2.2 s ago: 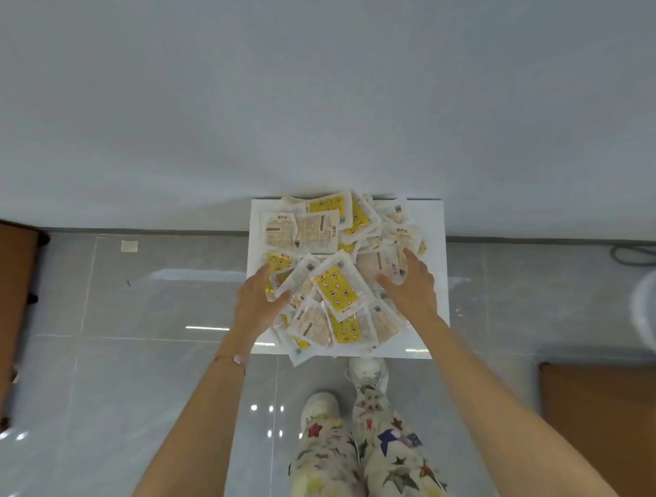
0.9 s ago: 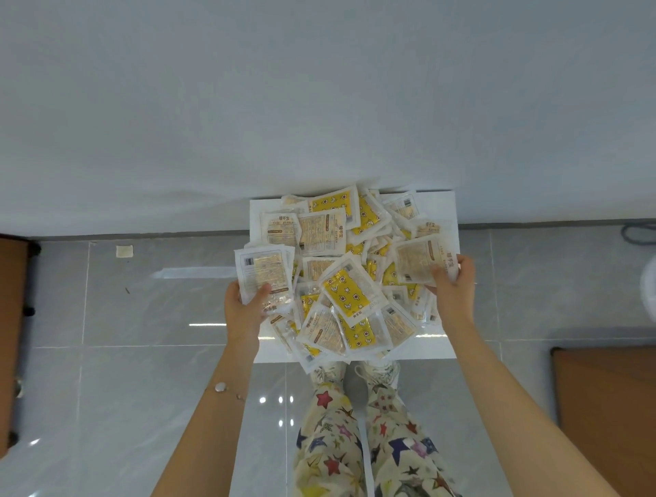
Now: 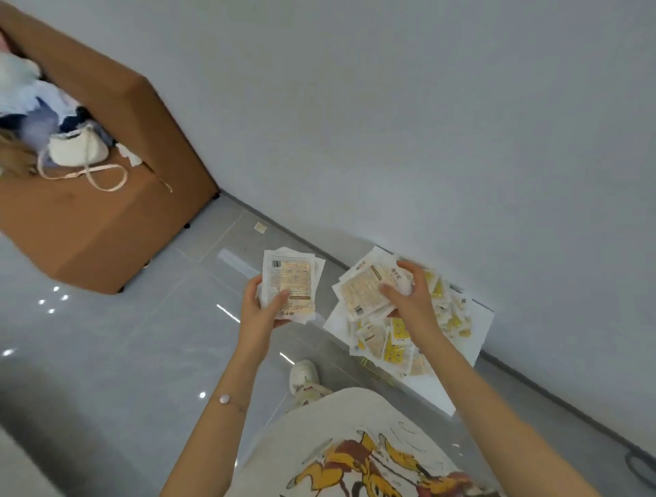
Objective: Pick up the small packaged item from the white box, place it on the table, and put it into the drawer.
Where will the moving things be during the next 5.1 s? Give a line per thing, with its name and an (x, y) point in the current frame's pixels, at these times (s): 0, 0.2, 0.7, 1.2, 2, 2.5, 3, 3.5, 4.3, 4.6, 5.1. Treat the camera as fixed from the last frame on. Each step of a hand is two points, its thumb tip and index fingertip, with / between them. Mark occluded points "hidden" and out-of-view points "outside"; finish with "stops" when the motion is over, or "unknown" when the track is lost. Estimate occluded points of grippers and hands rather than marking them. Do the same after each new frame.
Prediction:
bunch of beige snack packets: (290, 286) (215, 312) outside outside outside outside outside stops
bunch of beige snack packets: (370, 286) (294, 289) (32, 328) outside outside outside outside stops
white table drawer: hidden hidden (0, 463) (0, 463) (0, 463) hidden hidden hidden outside outside outside
left hand: (288, 293)/(273, 277) (213, 319)/(195, 307) outside outside outside outside outside outside outside outside outside
right hand: (381, 284)/(395, 263) (304, 286)/(312, 261) (29, 318)/(29, 289) outside outside outside outside outside (20, 432)/(24, 433) (28, 420)/(28, 422) outside

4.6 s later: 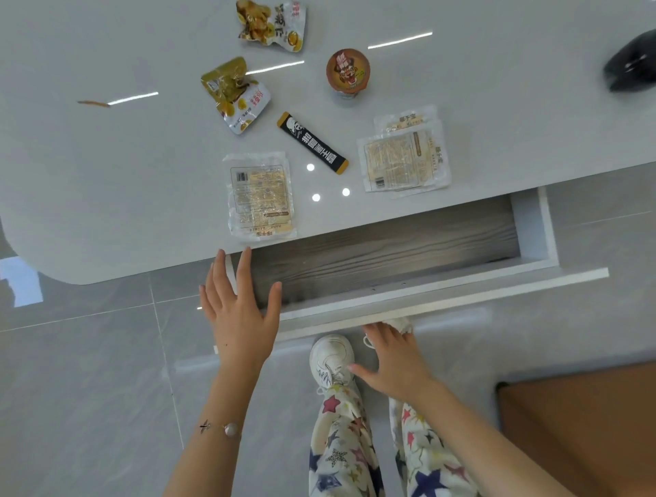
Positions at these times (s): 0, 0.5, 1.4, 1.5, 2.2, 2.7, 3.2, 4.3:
bunch of beige snack packets: (260, 199) (260, 199) (309, 280) (294, 279) (300, 272) (300, 272) (300, 272) hidden
bunch of beige snack packets: (404, 155) (404, 155) (390, 263) (385, 267) (350, 259) (350, 259) (350, 259) hidden
left hand: (275, 278)/(247, 246) (262, 223)/(223, 195) (310, 292)/(298, 272) (297, 289)/(284, 272) (298, 272)/(280, 249) unknown
right hand: (349, 361)/(361, 322) (400, 155)/(425, 115) (393, 263)/(402, 240) (384, 266)/(395, 249) (364, 262)/(368, 228) unknown

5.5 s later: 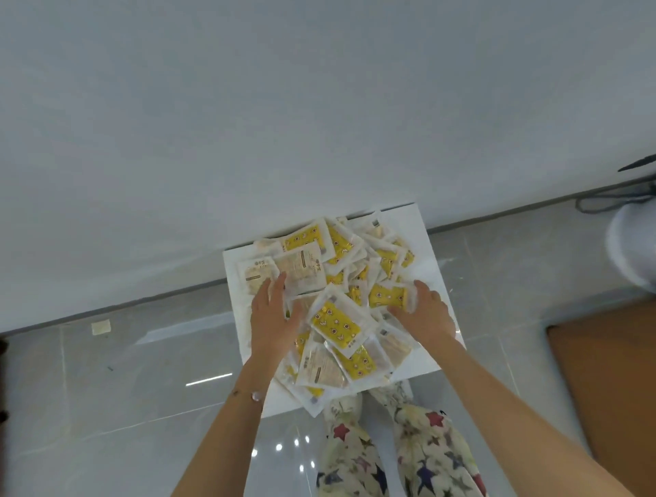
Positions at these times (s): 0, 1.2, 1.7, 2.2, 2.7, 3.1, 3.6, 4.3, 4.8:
bunch of beige and yellow snack packets: (299, 268) (270, 262) (248, 310) (253, 339) (245, 359) (201, 401) outside hidden hidden
bunch of yellow snack packets: (392, 296) (397, 294) (400, 296) (435, 294) (452, 290) (368, 319) outside hidden hidden
left hand: (299, 299)/(282, 273) (272, 260)/(265, 262) (233, 305)/(235, 305) (248, 344)/(225, 345) (238, 372)/(219, 367) (185, 430)/(150, 423) outside unknown
right hand: (388, 305)/(416, 281) (405, 295)/(416, 287) (402, 299)/(418, 290) (446, 289)/(455, 287) (469, 279)/(479, 273) (379, 298)/(386, 275) outside unknown

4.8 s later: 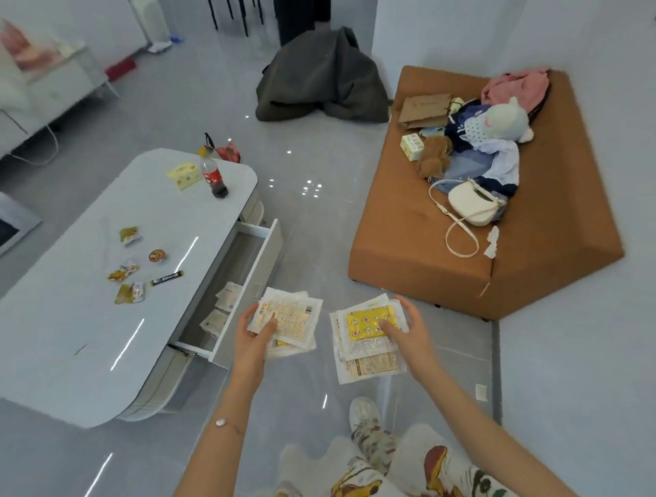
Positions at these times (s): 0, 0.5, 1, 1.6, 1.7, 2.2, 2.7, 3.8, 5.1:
bunch of beige and yellow snack packets: (286, 321) (226, 299) (197, 286) (218, 308) (221, 313) (222, 315) (220, 317) (220, 317) hidden
bunch of yellow snack packets: (369, 335) (300, 251) (255, 215) (239, 254) (244, 260) (244, 268) (238, 269) (238, 269) hidden
left hand: (277, 323)/(262, 306) (215, 296)/(195, 291) (188, 281)/(168, 283) (212, 305)/(204, 312) (213, 309)/(206, 316) (215, 311)/(206, 318) (187, 272)/(174, 282) (96, 452)/outside outside
right hand: (381, 321)/(394, 299) (304, 237)/(309, 218) (256, 202)/(262, 190) (240, 248)/(239, 246) (244, 254)/(243, 252) (246, 261)/(245, 255) (212, 231)/(200, 225) (82, 398)/(26, 422) outside

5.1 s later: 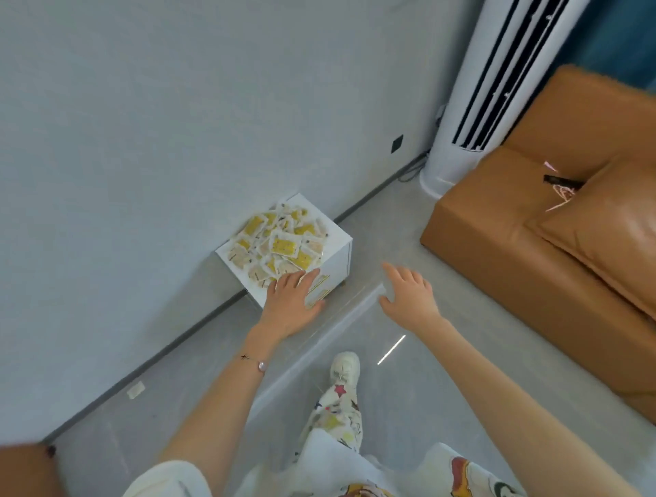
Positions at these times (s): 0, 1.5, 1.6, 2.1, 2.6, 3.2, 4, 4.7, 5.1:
bunch of beige and yellow snack packets: hidden (286, 267) (286, 267) (289, 268) (286, 265) (267, 270) (220, 241) (132, 401) outside
bunch of yellow snack packets: hidden (305, 257) (306, 256) (316, 240) (322, 235) (317, 231) (255, 200) (142, 315) (47, 457)
left hand: (322, 300)/(315, 268) (286, 268)/(263, 277) (287, 265)/(266, 278) (293, 276)/(276, 274) (289, 269)/(277, 270) (269, 273)/(260, 278) (226, 244)/(213, 252) (140, 408)/(119, 431) outside
right hand: (382, 294)/(385, 258) (305, 258)/(310, 238) (307, 256)/(309, 239) (322, 237)/(324, 236) (330, 233)/(332, 230) (325, 231)/(326, 226) (262, 193)/(258, 188) (149, 298)/(137, 290) (54, 431)/(34, 424)

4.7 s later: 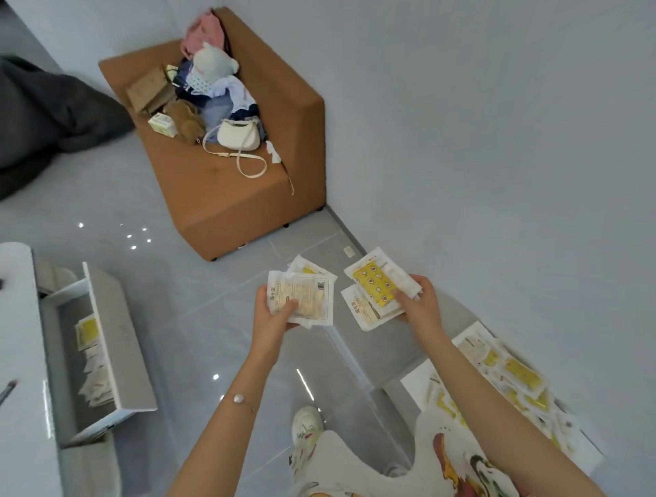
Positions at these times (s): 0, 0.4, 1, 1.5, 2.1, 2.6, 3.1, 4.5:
bunch of beige and yellow snack packets: (301, 294) (201, 268) (100, 258) (21, 310) (30, 351) (92, 382) (50, 374) hidden
bunch of yellow snack packets: (378, 288) (279, 244) (159, 205) (64, 226) (28, 291) (90, 339) (46, 337) hidden
left hand: (295, 301)/(283, 288) (198, 275)/(181, 267) (99, 263)/(79, 270) (22, 315)/(5, 328) (29, 352)/(27, 367) (93, 382)/(94, 393) (54, 376)/(47, 393) (127, 487)/outside
right hand: (396, 292)/(404, 279) (293, 245)/(300, 232) (165, 194)/(165, 184) (65, 213)/(63, 206) (26, 279)/(23, 278) (87, 333)/(81, 332) (45, 329)/(36, 334) outside

